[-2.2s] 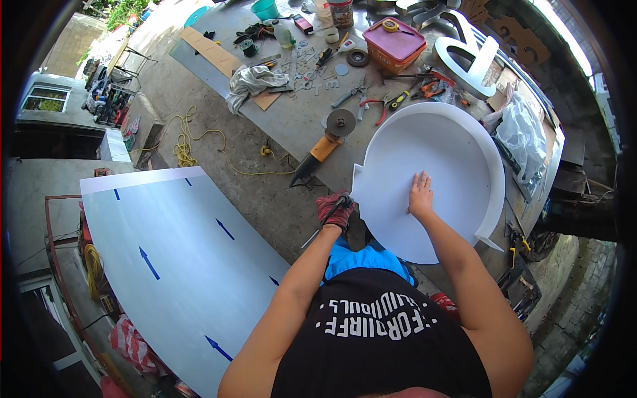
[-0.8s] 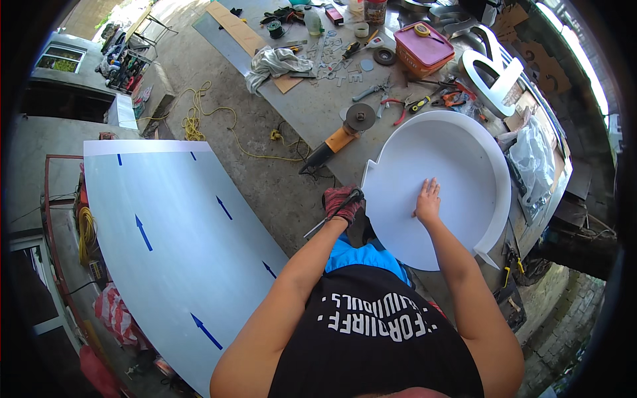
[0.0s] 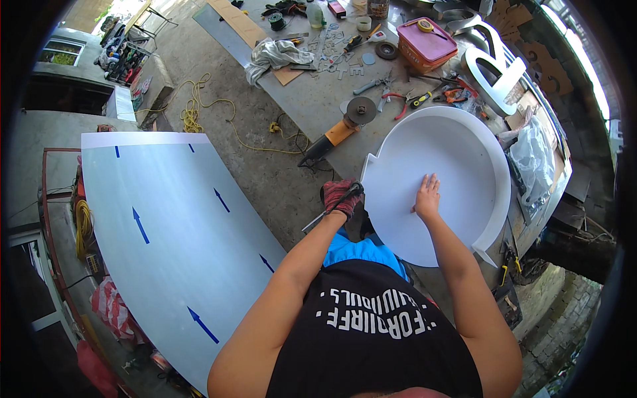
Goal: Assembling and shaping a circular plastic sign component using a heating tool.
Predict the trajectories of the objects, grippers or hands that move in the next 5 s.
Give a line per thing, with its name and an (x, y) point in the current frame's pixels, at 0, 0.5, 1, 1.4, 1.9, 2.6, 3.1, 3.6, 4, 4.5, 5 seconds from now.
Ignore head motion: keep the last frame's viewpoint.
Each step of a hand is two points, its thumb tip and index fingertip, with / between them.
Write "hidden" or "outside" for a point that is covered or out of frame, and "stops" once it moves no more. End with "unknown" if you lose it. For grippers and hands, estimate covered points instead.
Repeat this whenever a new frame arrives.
black corded heating iron: (354, 190) (358, 190) (365, 189) (368, 189) (370, 186) (367, 187) (368, 188) (373, 186) (363, 190) (337, 188) (336, 183)
right hand: (414, 211)/(428, 176) (400, 199)/(406, 167) (363, 198)/(353, 181) (365, 197)/(354, 182) (366, 195)/(354, 182) (367, 196)/(355, 182) (367, 195)/(355, 182) (370, 195)/(355, 181) (364, 201)/(350, 179) (391, 217)/(395, 200) (394, 239)/(396, 228)

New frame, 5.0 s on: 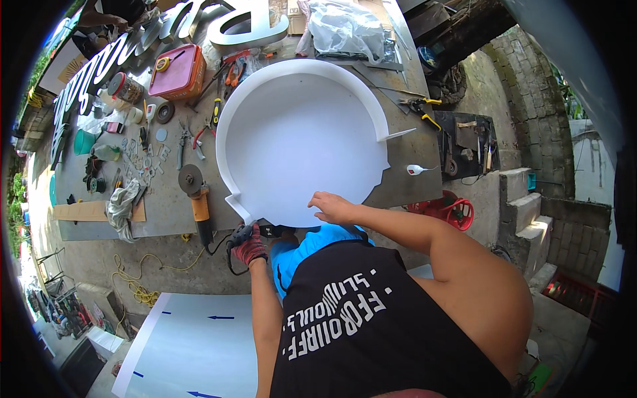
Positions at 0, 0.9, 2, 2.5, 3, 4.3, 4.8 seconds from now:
black corded heating iron: (241, 235) (259, 217) (259, 211) (259, 212) (260, 210) (257, 221) (255, 224)
left hand: (257, 226)/(242, 223) (264, 218)/(255, 219) (266, 216)/(255, 215) (266, 217)/(254, 216) (267, 217)/(255, 215) (261, 219)/(253, 221) (260, 220)/(251, 222)
right hand: (318, 216)/(311, 207) (315, 213)/(309, 205) (313, 195)/(300, 183) (324, 192)/(304, 177) unknown

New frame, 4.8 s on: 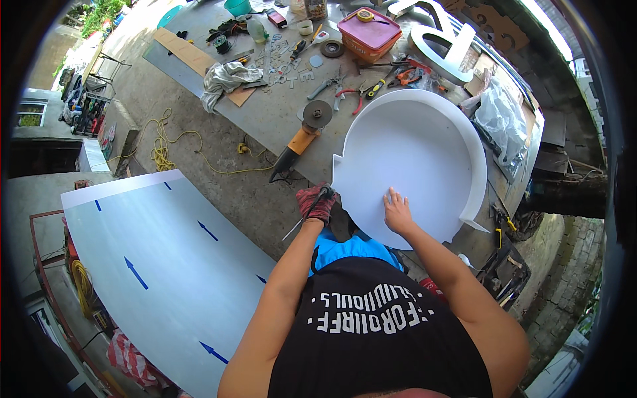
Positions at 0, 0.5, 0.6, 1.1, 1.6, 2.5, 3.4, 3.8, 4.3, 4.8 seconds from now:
black corded heating iron: (326, 193) (321, 193) (320, 195) (311, 188) (316, 193) (295, 185) (311, 194) (333, 191) (338, 189) (340, 188)
left hand: (333, 194)/(324, 189) (329, 193)/(323, 186) (328, 193)/(322, 185) (329, 194)/(318, 182) (327, 194)/(318, 186) (305, 188)/(305, 185) (327, 200)/(318, 192) (335, 206)/(322, 195) (336, 216)/(320, 199) (323, 237)/(317, 221)

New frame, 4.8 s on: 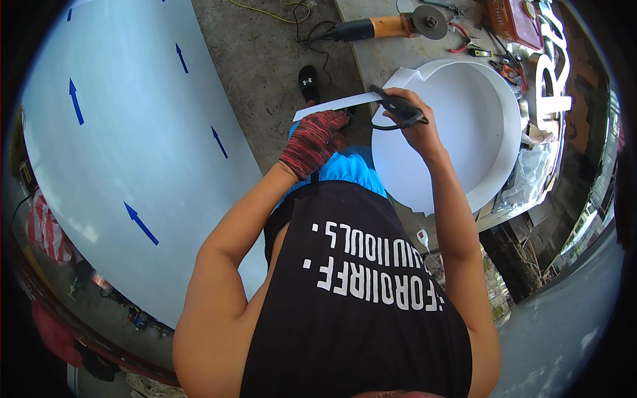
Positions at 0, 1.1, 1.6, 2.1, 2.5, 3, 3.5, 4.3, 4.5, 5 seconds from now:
white plastic rim strip: (336, 104) (350, 113) (350, 110) (354, 108) (353, 107) (354, 105) (351, 108) stops
left hand: (339, 139)/(346, 119) (341, 140)/(336, 116) (341, 136)/(334, 112) (339, 134)/(333, 109) (335, 130)/(330, 103) (340, 126)/(333, 102) (339, 127)/(334, 105) (336, 126)/(329, 97) (337, 126)/(329, 96) (332, 123)/(321, 94)

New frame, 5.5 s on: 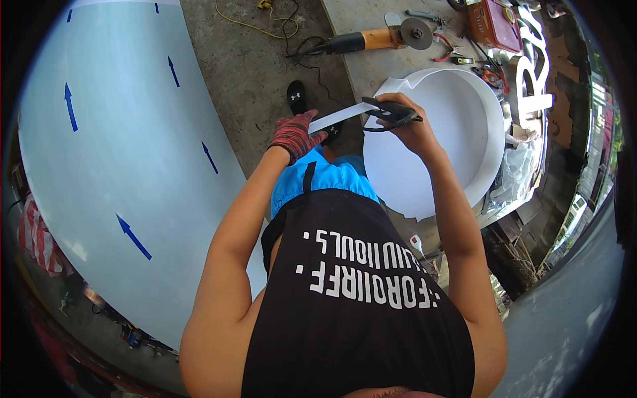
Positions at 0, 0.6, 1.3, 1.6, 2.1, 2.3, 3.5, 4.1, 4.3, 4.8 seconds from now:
black corded heating iron: (395, 111) outside (329, 31) (315, 9) (317, 12) (319, 5) hidden hidden hidden hidden
white plastic rim strip: (338, 116) (335, 111) (325, 95) (325, 95) (359, 111) (362, 123) (389, 141) (388, 133) (389, 133) (381, 120)
left hand: (323, 136)/(313, 111) (312, 138)/(305, 116) (280, 148)/(275, 145) (277, 104)/(263, 88) (349, 154)/(342, 128) (358, 155)/(347, 132) (388, 136)/(367, 121) (391, 131)/(367, 113) stops
right hand: (382, 122)/(382, 101) outside (346, 25)/(330, 17) (324, 4)/outside (326, 9)/outside (329, 1)/outside (390, 166)/(387, 145) (395, 163)/(389, 140) (396, 164)/(390, 140) (386, 143)/(383, 127)

